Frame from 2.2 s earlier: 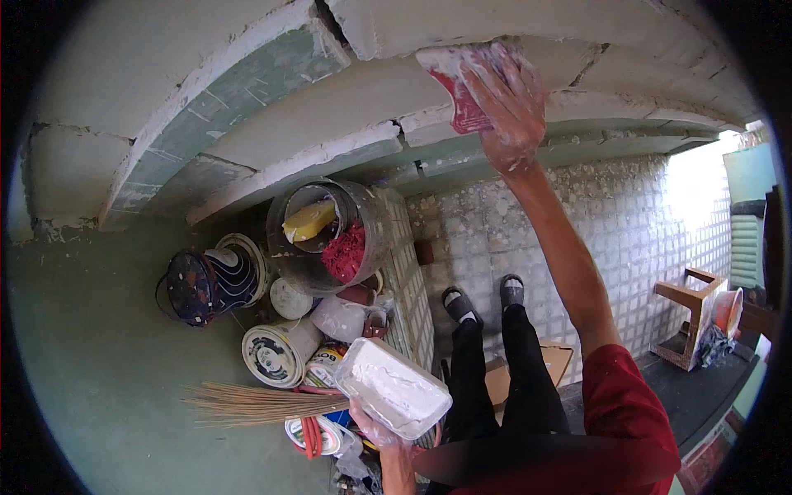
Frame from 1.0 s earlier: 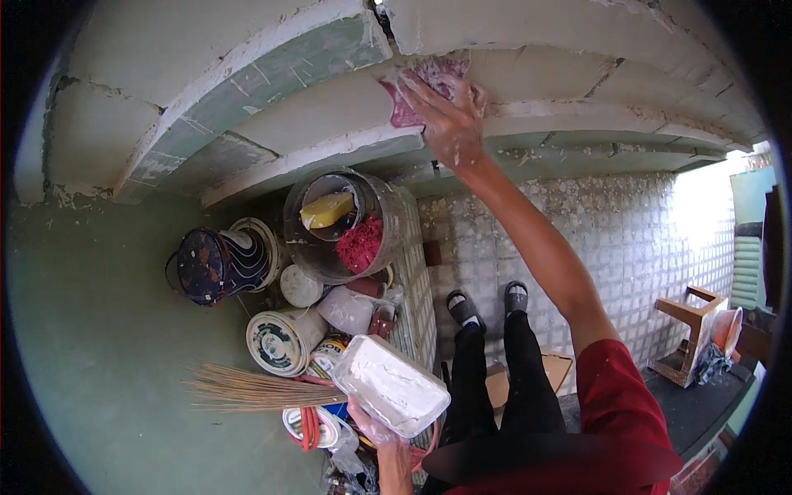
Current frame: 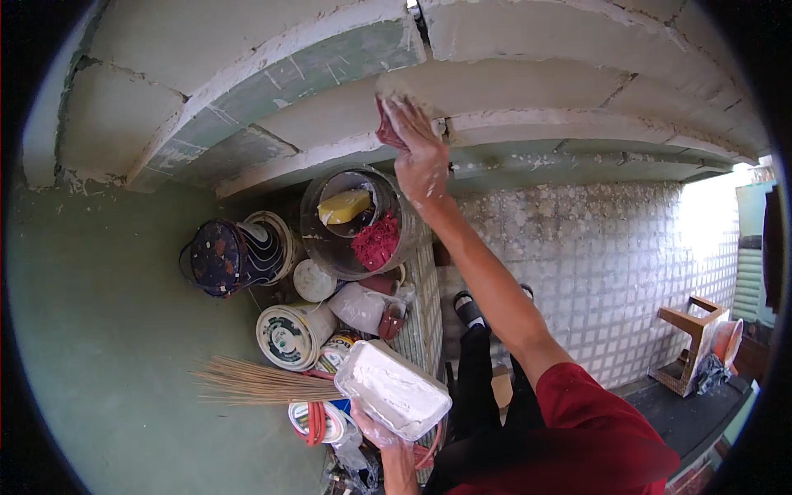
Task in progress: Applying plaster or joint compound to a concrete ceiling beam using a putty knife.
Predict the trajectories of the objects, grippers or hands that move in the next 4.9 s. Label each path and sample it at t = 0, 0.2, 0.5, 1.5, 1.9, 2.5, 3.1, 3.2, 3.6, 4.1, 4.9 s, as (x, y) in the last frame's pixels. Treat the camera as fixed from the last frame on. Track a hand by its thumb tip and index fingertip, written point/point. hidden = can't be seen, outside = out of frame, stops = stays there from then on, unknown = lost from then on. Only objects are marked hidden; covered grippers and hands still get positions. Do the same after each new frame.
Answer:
red putty knife: (395, 114) (457, 111) (444, 96) (594, 101) (407, 105) (414, 110) (427, 142) (470, 141) (529, 108) (387, 120) (434, 108)
right hand: (418, 132)/(394, 101) (462, 134)/(460, 102) (455, 108)/(443, 80) (578, 109)/(585, 102) (407, 115)/(402, 91) (417, 128)/(392, 112) (440, 154)/(416, 139) (479, 148)/(470, 126) (523, 113)/(532, 99) (395, 136)/(385, 113) (429, 120)/(435, 101)

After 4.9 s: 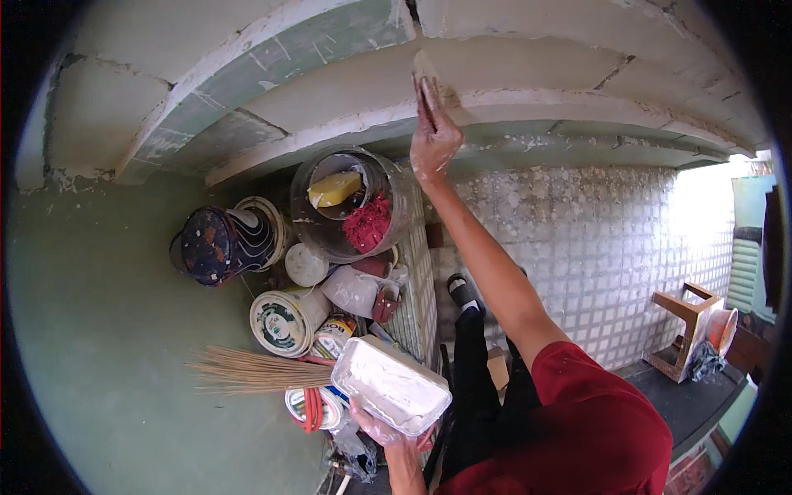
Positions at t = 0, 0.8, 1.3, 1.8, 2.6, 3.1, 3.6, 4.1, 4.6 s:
red putty knife: (424, 89) (450, 183) (393, 97) (358, 95) (348, 130) (322, 112) (473, 81) (350, 81) (258, 134)
white plastic plaster tray: (391, 386) (404, 397) (413, 399) (395, 403) (389, 407) (395, 404) (388, 403) (380, 406) (372, 413)
left hand: (348, 404)/(361, 372) (365, 420)/(375, 385) (373, 422)/(382, 390) (361, 420)/(371, 391) (355, 424)/(364, 396) (360, 422)/(370, 393) (353, 422)/(363, 393) (346, 423)/(358, 393) (338, 432)/(347, 402)
right hand: (419, 101)/(425, 82) (482, 191)/(468, 185) (415, 133)/(392, 103) (377, 116)/(351, 92) (364, 147)/(340, 122) (341, 128)/(316, 109) (456, 104)/(471, 83) (354, 104)/(352, 72) (279, 154)/(275, 127)

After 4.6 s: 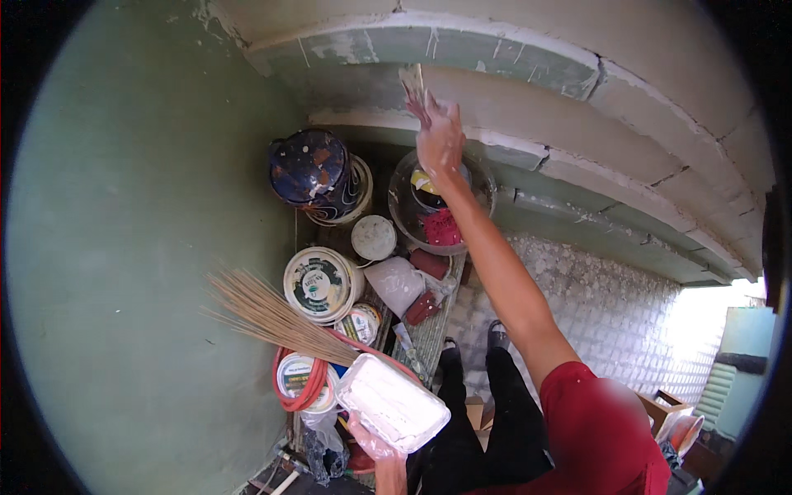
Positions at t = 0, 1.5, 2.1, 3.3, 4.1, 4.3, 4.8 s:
red putty knife: (416, 95) (555, 406) (548, 391) (579, 359) (551, 340) (540, 325) (530, 322)
white plastic plaster tray: (392, 402) (516, 391) (528, 380) (546, 351) (535, 337) (531, 326) (501, 335)
left hand: (349, 413)/(365, 385) (463, 403)/(500, 357) (474, 393)/(509, 350) (495, 358)/(515, 331) (485, 334)/(505, 323) (487, 328)/(496, 317) (450, 338)/(477, 309)
right hand: (425, 120)/(433, 99) (584, 401)/(584, 363) (575, 386)/(572, 352) (613, 359)/(610, 316) (580, 330)/(569, 291) (555, 331)/(544, 300) (551, 330)/(539, 300)

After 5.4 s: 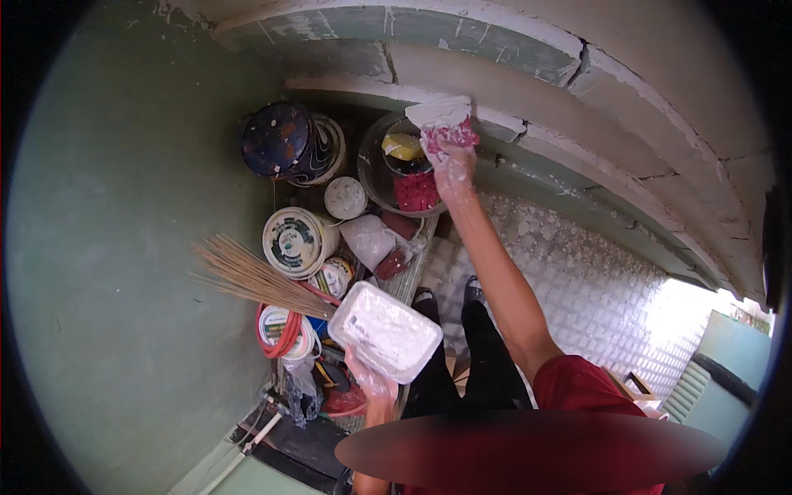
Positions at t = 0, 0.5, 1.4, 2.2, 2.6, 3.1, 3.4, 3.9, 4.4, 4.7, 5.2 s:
red putty knife: (444, 125) (433, 95) (406, 82) (399, 65) (445, 89) (425, 96) (447, 87) (410, 102) (465, 92) (409, 84) (491, 99)
white plastic plaster tray: (385, 332) (383, 343) hidden (354, 363) (347, 365) (349, 367) (349, 370) stops
right hand: (438, 140)/(446, 124) (416, 86)/(434, 80) (399, 94)/(401, 97) (383, 90)/(418, 65) (415, 111)/(446, 83) (415, 123)/(435, 86) (426, 106)/(449, 79) (413, 123)/(423, 92) (447, 112)/(466, 87) (402, 105)/(414, 72) (473, 110)/(480, 102)

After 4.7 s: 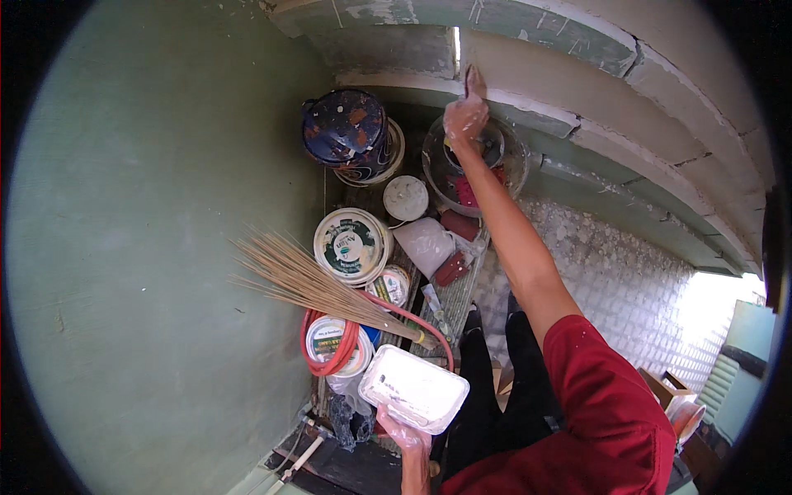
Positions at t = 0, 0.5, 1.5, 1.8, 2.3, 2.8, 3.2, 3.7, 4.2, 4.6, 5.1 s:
red putty knife: (470, 79) (549, 93) (445, 52) (481, 90) (449, 74) (461, 100) (463, 71) (479, 67) (478, 77) (454, 96) (600, 330)
white plastic plaster tray: (416, 387) (413, 385) (413, 390) (409, 391) (417, 386) (412, 384) (410, 388) (405, 388) (407, 390) (413, 394) (490, 354)
right hand: (464, 100)/(475, 67) (534, 104)/(539, 97) (442, 78)/(458, 49) (470, 108)/(474, 92) (434, 66)/(449, 61) (451, 110)/(452, 105) (456, 78)/(468, 65) (469, 80)/(482, 59) (466, 84)/(479, 63) (457, 116)/(461, 102) (621, 331)/(610, 315)

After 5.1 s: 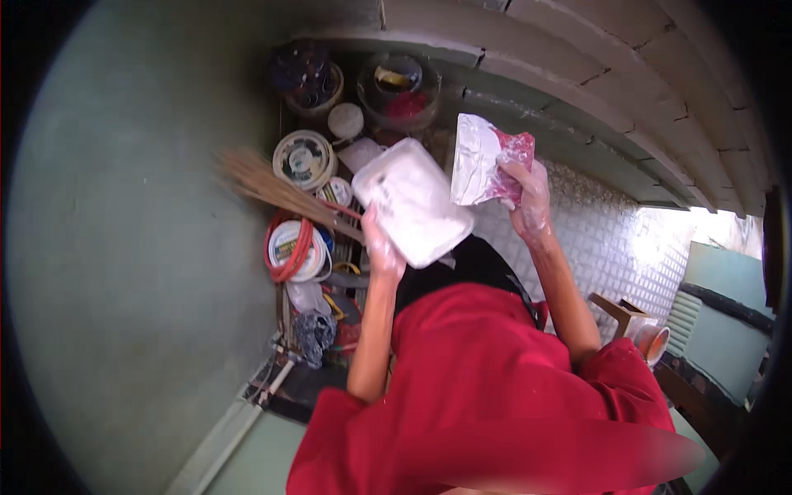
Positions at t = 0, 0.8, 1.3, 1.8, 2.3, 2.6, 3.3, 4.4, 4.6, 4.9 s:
red putty knife: (490, 162) (567, 203) (590, 195) (590, 189) (584, 189) (571, 166) (497, 89) (510, 90) (509, 88) (525, 75)
white plastic plaster tray: (412, 202) (542, 185) (575, 183) (585, 180) (551, 189) (507, 180) (453, 199) (448, 206) stops
left hand: (367, 205)/(390, 187) (519, 165)/(532, 157) (560, 157)/(564, 165) (569, 157)/(572, 165) (534, 168)/(539, 166) (483, 168)/(489, 165) (427, 193)/(431, 192) unknown
right hand: (507, 159)/(498, 153) (589, 210)/(584, 196) (602, 199)/(598, 194) (598, 190)/(594, 191) (599, 193)/(589, 183) (582, 178)/(573, 165) (493, 93)/(498, 90) (508, 94)/(514, 90) (507, 87)/(513, 85) (520, 78)/(528, 76)

